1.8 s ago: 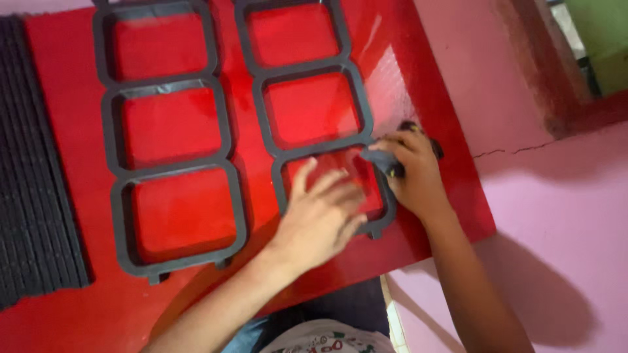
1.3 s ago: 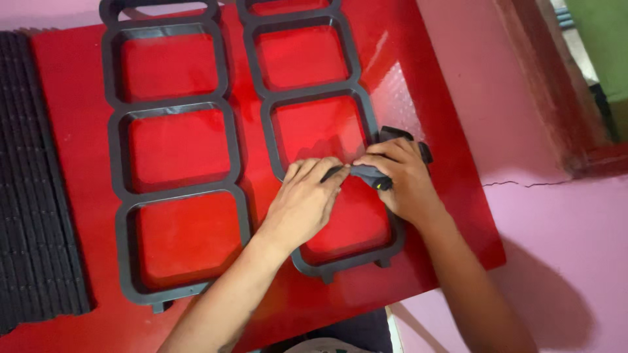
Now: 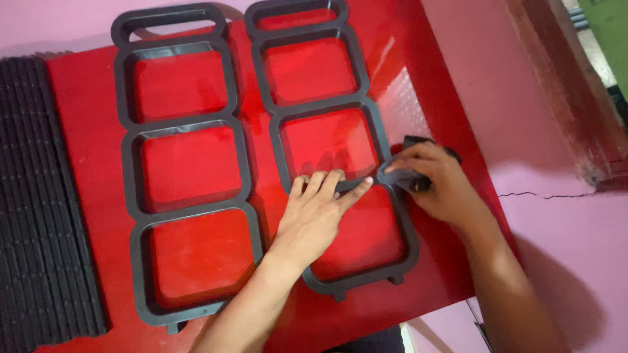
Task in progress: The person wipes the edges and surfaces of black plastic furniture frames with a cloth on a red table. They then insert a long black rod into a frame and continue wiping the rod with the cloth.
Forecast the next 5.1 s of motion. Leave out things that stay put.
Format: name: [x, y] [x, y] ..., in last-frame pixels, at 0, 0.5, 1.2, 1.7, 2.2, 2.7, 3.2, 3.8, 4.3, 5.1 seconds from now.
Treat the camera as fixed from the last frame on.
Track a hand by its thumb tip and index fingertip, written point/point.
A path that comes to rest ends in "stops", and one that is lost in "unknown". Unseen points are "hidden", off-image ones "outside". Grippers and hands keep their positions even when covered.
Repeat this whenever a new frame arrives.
gray, black and yellow cloth: [410, 176] [391, 130] [376, 110] [364, 79] [370, 73] [370, 75] [365, 82] [369, 92] [376, 79] [381, 97]
left hand: [329, 209]/[367, 179] [332, 212]/[370, 181] [333, 185]/[355, 153] [313, 120]/[327, 93] [311, 121]/[329, 86] [312, 121]/[329, 85] [320, 119]/[327, 84] [325, 122]/[330, 90] [325, 126]/[329, 91] [327, 127]/[343, 94]
right hand: [410, 182]/[392, 167] [390, 143]/[380, 122] [371, 120]/[368, 98] [356, 109]/[345, 94] [362, 102]/[358, 94] [363, 95]/[360, 86] [357, 102]/[352, 93] [362, 104]/[361, 96] [371, 98]/[367, 89] [373, 118]/[367, 106]

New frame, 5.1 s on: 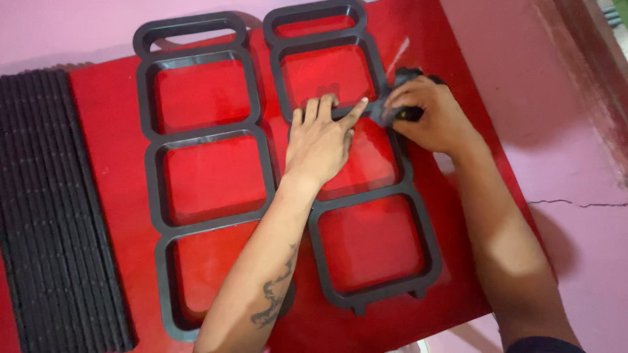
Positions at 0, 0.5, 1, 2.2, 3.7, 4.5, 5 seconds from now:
gray, black and yellow cloth: [402, 102] [413, 126] [423, 122] [414, 127] [412, 156] [428, 151] [432, 165]
left hand: [346, 135]/[363, 100] [344, 133]/[365, 101] [348, 135]/[372, 105] [358, 151]/[374, 114] [356, 158]/[371, 101] [362, 164]/[391, 131] [386, 184]/[394, 133]
right hand: [394, 125]/[388, 112] [406, 138]/[397, 121] [411, 135]/[403, 122] [404, 137]/[395, 122] [407, 166]/[399, 158] [414, 167]/[406, 155] [423, 179]/[414, 169]

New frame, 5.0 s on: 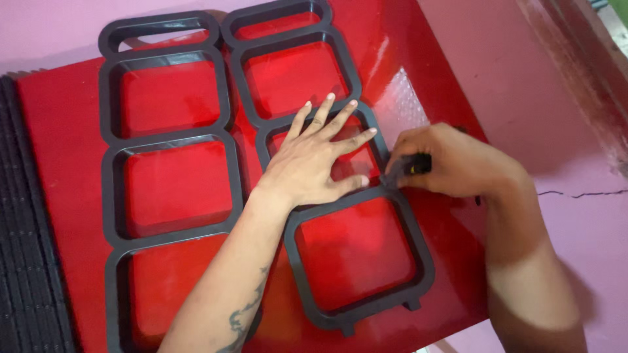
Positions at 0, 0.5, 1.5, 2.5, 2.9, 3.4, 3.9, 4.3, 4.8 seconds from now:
gray, black and yellow cloth: [412, 165] [407, 154] [379, 194] [295, 204] [272, 178] [264, 150] [310, 100] [281, 124] [250, 119]
black plastic rack frame: [324, 159] [321, 154] [313, 165] [306, 169] [309, 169] stops
left hand: [366, 186]/[372, 133] [364, 203]/[367, 128] [335, 140]/[341, 83] [286, 267]/[224, 164] [288, 269]/[223, 165] [288, 268]/[233, 164] [288, 264]/[254, 173] [269, 177]/[228, 123] [273, 184]/[213, 125]
right hand: [403, 180]/[394, 169] [402, 176]/[388, 170] [377, 214]/[358, 189] [280, 203]/[266, 192] [274, 187]/[249, 173] [265, 154]/[242, 144] [315, 107]/[294, 97] [289, 130]/[262, 124] [257, 128]/[233, 119]

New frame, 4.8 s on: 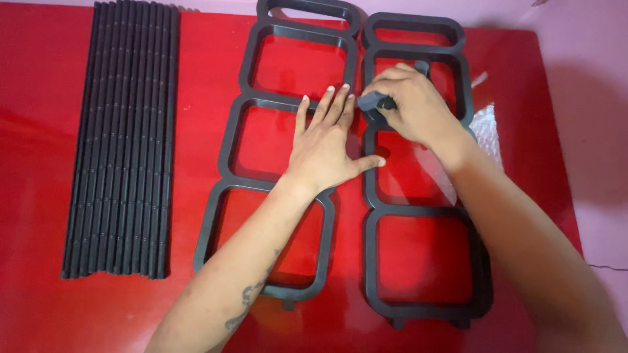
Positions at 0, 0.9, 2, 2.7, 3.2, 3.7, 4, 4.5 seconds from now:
gray, black and yellow cloth: [381, 102] [402, 114] [387, 52] [434, 43] [394, 30] [457, 25] [483, 60] [481, 98]
left hand: [381, 167]/[347, 96] [382, 169]/[348, 96] [384, 169]/[373, 108] [384, 81]/[382, 41] [382, 83]/[382, 45] [382, 83]/[380, 47] [380, 82]/[379, 44] [381, 75]/[380, 39]
right hand: [382, 112]/[366, 97] [398, 133]/[371, 120] [387, 59]/[377, 44] [432, 47]/[417, 33] [389, 28]/[379, 17] [459, 26]/[456, 13] [487, 56]/[486, 44] [489, 100]/[476, 78]

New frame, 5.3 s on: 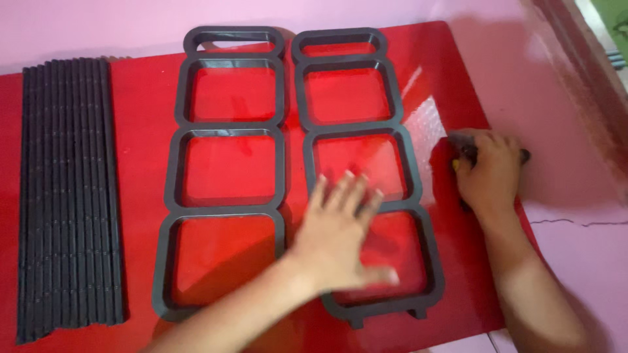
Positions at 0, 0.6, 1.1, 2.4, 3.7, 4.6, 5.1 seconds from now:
gray, black and yellow cloth: [469, 149] [477, 165] [477, 165] [477, 165] hidden hidden hidden
black plastic rack frame: [227, 167] [227, 167] [213, 185] [166, 207] [184, 225] [171, 230] [169, 225]
black plastic rack frame: [361, 167] [361, 167] [347, 181] [358, 174] stops
long black rod: hidden hidden hidden hidden [44, 264] [54, 272] [131, 228]
left hand: [388, 283]/[369, 187] [386, 292]/[374, 220] [285, 323]/[291, 286] outside/[124, 323] outside/[105, 351] outside [141, 352]/[78, 344]
right hand: [462, 158]/[458, 135] [395, 232]/[413, 196] [337, 284]/[327, 242] [255, 350]/[226, 335] outside/[212, 350] [134, 313]/[142, 313] [141, 295]/[147, 287]

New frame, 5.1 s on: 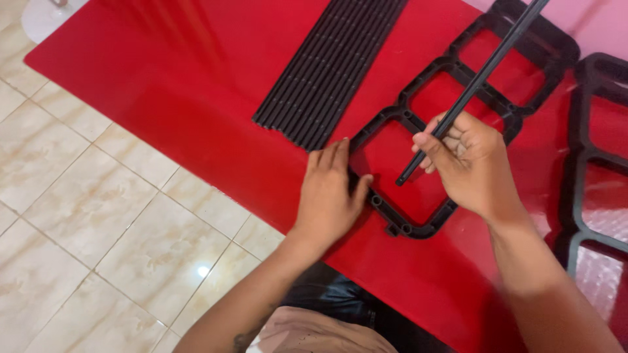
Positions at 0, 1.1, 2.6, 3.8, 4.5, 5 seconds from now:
black plastic rack frame: [459, 110] [473, 126] [470, 120] stops
long black rod: [476, 86] [429, 77] [390, 62] [465, 127] [375, 63] [370, 67]
left hand: [368, 174]/[345, 135] [353, 172]/[349, 142] [349, 157]/[345, 144] [364, 86]/[378, 58] [402, 69]/[377, 43] [336, 159]/[340, 146]
right hand: [420, 136]/[423, 136] [373, 122]/[383, 116] [343, 144]/[349, 129] [516, 144]/[480, 152] [375, 133]/[366, 124] [357, 127]/[357, 120]

